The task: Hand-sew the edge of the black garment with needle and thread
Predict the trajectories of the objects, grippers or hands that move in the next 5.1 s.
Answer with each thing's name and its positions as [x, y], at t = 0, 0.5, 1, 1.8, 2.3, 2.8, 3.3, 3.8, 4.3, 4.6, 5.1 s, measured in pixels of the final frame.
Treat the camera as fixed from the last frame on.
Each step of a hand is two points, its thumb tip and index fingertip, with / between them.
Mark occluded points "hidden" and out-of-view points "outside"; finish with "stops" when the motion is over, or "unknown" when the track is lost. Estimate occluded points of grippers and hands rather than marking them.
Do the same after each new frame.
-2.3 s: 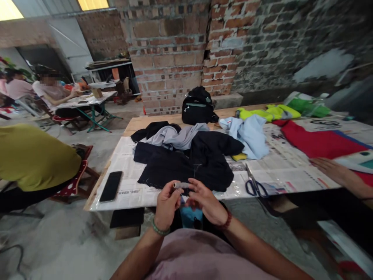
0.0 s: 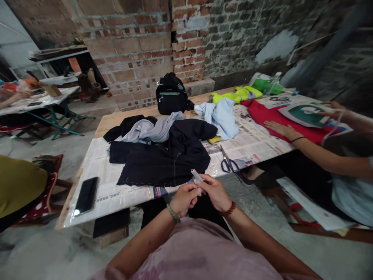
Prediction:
grey thread spool: [197, 176] [219, 165] [215, 156] [215, 156] [215, 156] [215, 156] [215, 156] [213, 151] [216, 149] stops
blue-handled scissors: [227, 161] [227, 161] [225, 158] [238, 186] [231, 182] [232, 182] [241, 166] [239, 161] stops
left hand: [203, 188]/[202, 193] [224, 172]/[221, 175] unknown
right hand: [198, 181]/[196, 176] [222, 164]/[221, 163] [230, 157]/[228, 153] [237, 182]/[234, 183] [229, 177]/[226, 180] [227, 179]/[225, 180] [240, 167]/[243, 164] [216, 156]/[215, 151] unknown

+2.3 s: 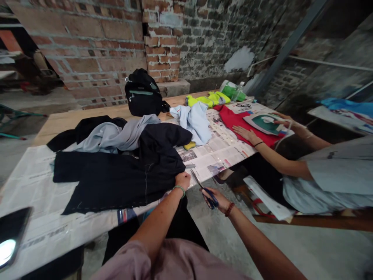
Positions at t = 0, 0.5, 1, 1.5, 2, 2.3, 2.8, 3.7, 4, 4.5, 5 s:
grey thread spool: [190, 166] [190, 166] [190, 166] [189, 160] [191, 158] stops
blue-handled scissors: [206, 194] [207, 193] [215, 175] [213, 169] stops
needle and thread: hidden hidden hidden hidden hidden hidden [166, 219] [169, 226] [169, 222] [166, 223] [165, 227]
left hand: [190, 176]/[192, 178] [193, 183]/[194, 188] [185, 204]/[184, 207] [180, 212]/[178, 217] [177, 211]/[175, 216] [170, 210]/[169, 215] [163, 218]/[163, 220] [173, 231]/[171, 237] [170, 229]/[171, 230] [160, 229]/[162, 219] [152, 218]/[159, 217]
right hand: [203, 191]/[202, 193] [202, 193]/[200, 193] [214, 178]/[216, 174] [192, 167]/[190, 160] unknown

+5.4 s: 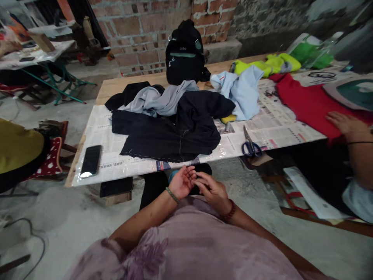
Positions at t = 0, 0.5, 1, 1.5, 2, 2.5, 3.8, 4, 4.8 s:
left hand: [186, 166]/[193, 167] [184, 168]/[193, 170] [186, 169]/[195, 171] [187, 170]/[191, 171] [186, 176]/[188, 176] [189, 182]/[191, 176] [192, 189]/[195, 190] [192, 193]/[195, 194] [193, 190]/[197, 192]
right hand: [198, 185]/[195, 174] [192, 186]/[186, 175] [195, 182]/[192, 173] [200, 177]/[198, 168] [200, 175]/[199, 166] [199, 177]/[197, 168] [200, 189]/[192, 170] [199, 184]/[194, 168] [196, 190]/[191, 173]

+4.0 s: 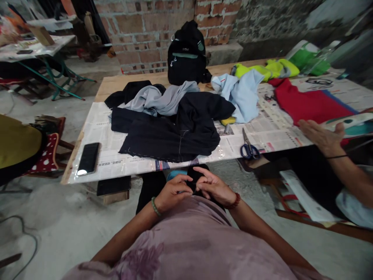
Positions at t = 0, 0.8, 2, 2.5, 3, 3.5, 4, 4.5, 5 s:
left hand: [192, 193]/[194, 195] [193, 191]/[196, 193] [185, 184]/[188, 188] [185, 183]/[189, 187] [186, 184]/[190, 187] [180, 178]/[182, 177] [185, 179]/[186, 185] [186, 209]/[191, 221] unknown
right hand: [199, 185]/[194, 169] [196, 190]/[191, 174] [190, 188]/[186, 176] [191, 185]/[189, 184] [192, 183]/[190, 186] [196, 181]/[195, 184] [197, 183]/[193, 186] [200, 180]/[198, 182] [197, 181]/[194, 183]

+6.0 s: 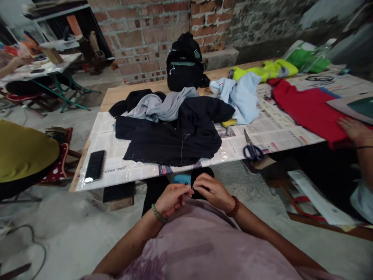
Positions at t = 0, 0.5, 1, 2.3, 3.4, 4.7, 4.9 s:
needle and thread: [193, 189] [192, 186] hidden hidden hidden [188, 182] [188, 183]
left hand: [191, 185]/[193, 194] [191, 189]/[189, 192] [182, 174]/[184, 178] [183, 188]/[184, 192] [187, 193]/[184, 195] [180, 186]/[177, 187] [179, 185]/[177, 181]
right hand: [196, 187]/[193, 189] [195, 185]/[193, 187] [184, 184]/[185, 190] [189, 186]/[191, 190] [192, 186]/[193, 190] [196, 182]/[198, 186] [198, 181]/[200, 185]

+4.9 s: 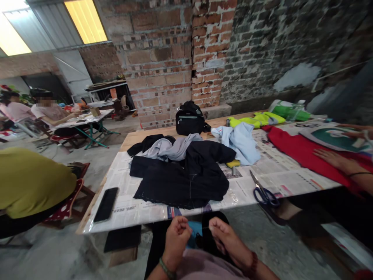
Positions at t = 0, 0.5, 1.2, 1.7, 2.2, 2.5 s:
left hand: [191, 229]/[189, 224] [200, 240]/[203, 244] [191, 222]/[191, 226] [192, 228]/[191, 234] [187, 224]/[185, 229] [188, 224]/[187, 227]
right hand: [209, 225]/[213, 231] [209, 221]/[212, 227] [197, 240]/[200, 244] [205, 225]/[208, 231] [199, 237]/[202, 242] [198, 238]/[201, 244]

